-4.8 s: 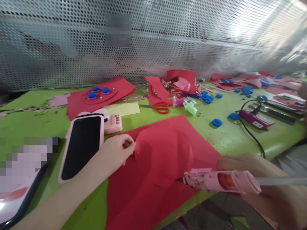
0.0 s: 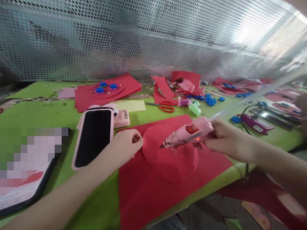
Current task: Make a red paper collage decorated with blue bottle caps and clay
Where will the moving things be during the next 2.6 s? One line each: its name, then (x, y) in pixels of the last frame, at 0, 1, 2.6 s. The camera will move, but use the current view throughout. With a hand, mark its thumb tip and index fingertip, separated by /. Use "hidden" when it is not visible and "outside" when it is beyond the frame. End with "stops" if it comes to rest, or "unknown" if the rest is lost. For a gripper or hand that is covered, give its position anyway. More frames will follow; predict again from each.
pink hot glue gun: (189, 133) (193, 122) hidden
right hand: (207, 145)/(197, 149) (208, 131)/(203, 132) unknown

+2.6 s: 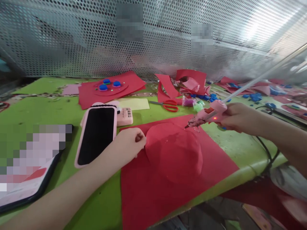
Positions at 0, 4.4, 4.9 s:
left hand: (146, 139)/(143, 146) (149, 133)/(145, 140) (152, 132)/(144, 138)

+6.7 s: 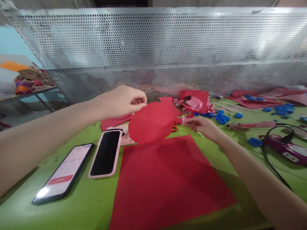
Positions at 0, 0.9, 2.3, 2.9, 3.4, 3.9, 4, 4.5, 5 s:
red paper circle: (152, 123) (150, 126) (158, 135) (163, 159) (161, 169) (162, 173) (161, 174) (162, 174) (161, 178)
left hand: (143, 106)/(142, 109) (142, 106)/(140, 111) (133, 123)/(125, 131) (138, 158)/(138, 166) (136, 163)/(137, 172) (136, 165)/(135, 174) (135, 165)/(135, 175) (136, 165)/(136, 175) (138, 156)/(134, 167)
right hand: (186, 125)/(183, 126) (174, 114)/(170, 117) (190, 142)/(181, 140) (208, 188)/(190, 183) (203, 200)/(186, 196) (201, 198)/(186, 202) (199, 198)/(184, 200) (201, 198)/(181, 201) unknown

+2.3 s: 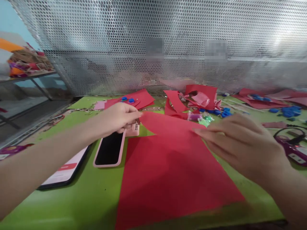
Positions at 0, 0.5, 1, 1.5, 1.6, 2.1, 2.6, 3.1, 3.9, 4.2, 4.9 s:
red paper circle: (172, 128) (173, 153) (170, 162) (169, 165) (168, 165) (169, 166) (168, 170) (169, 167) stops
left hand: (142, 113)/(134, 122) (145, 150)/(145, 158) (142, 155)/(142, 164) (142, 157)/(141, 166) (141, 157)/(140, 166) (142, 157)/(141, 167) (144, 148)/(139, 159) (148, 145)/(143, 156) (148, 147)/(141, 156) stops
right hand: (208, 136)/(198, 134) (223, 185)/(200, 178) (216, 196)/(194, 190) (211, 193)/(193, 195) (208, 193)/(190, 193) (211, 193)/(188, 194) unknown

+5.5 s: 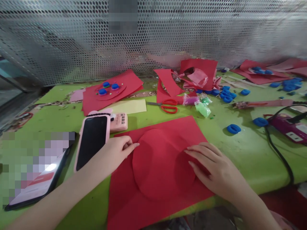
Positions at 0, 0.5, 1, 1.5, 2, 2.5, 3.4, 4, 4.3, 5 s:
left hand: (138, 144)/(129, 153) (133, 140)/(129, 149) (147, 180)/(146, 147) (162, 183)/(156, 139) (163, 190)/(157, 140) (132, 173)/(125, 125) (149, 190)/(153, 165) (142, 179)/(151, 162) (165, 176)/(167, 140) (173, 170)/(172, 137)
right hand: (193, 160)/(184, 152) (196, 160)/(187, 152) (206, 154)/(197, 141) (181, 174)/(168, 138) (182, 183)/(166, 141) (195, 151)/(191, 117) (189, 177)/(180, 160) (193, 169)/(182, 154) (189, 169)/(178, 145) (180, 156)/(176, 135)

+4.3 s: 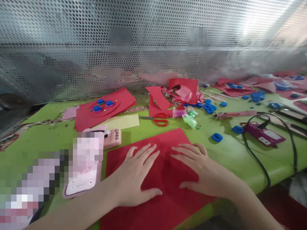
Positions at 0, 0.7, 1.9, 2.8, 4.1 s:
left hand: (159, 190)/(159, 153) (166, 182)/(164, 150) (171, 177)/(168, 146) (170, 191)/(166, 154) (145, 200)/(144, 161)
right hand: (181, 181)/(170, 156) (173, 168)/(167, 147) (175, 168)/(169, 148) (182, 170)/(174, 156) (195, 205)/(177, 185)

